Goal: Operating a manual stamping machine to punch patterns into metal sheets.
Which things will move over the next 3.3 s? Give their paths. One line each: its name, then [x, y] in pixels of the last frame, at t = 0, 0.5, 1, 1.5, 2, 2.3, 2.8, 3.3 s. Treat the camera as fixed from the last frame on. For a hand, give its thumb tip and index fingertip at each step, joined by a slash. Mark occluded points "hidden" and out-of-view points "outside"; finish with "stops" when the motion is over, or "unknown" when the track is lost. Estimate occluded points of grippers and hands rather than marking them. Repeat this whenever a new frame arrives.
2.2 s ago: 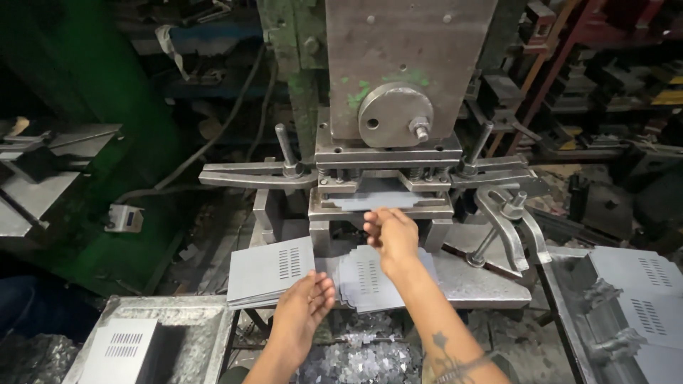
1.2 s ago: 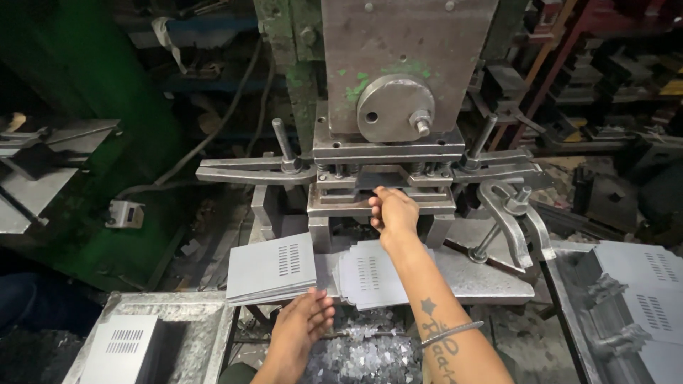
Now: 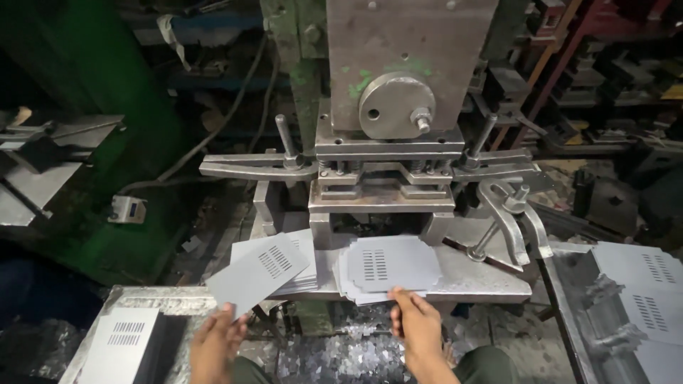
slotted grey metal sheet: [393, 263] [375, 272] stops
slotted grey metal sheet: [258, 274] [381, 216] [379, 184] [378, 183] [380, 184] [380, 185] [383, 289] [374, 207]
left hand: [225, 311]/[232, 311] [329, 229]/[336, 233] [305, 262]/[318, 264] [298, 273]/[308, 270] [275, 286]/[285, 282] [278, 273]/[291, 271] [327, 254]/[334, 258] [316, 214]/[330, 223]
right hand: [398, 292]/[393, 301] [380, 261]/[372, 249] [372, 190]/[367, 192] [379, 191]/[376, 192] [381, 190]/[376, 192] [382, 192]/[379, 191] [411, 264]/[400, 272] [382, 226]/[373, 230]

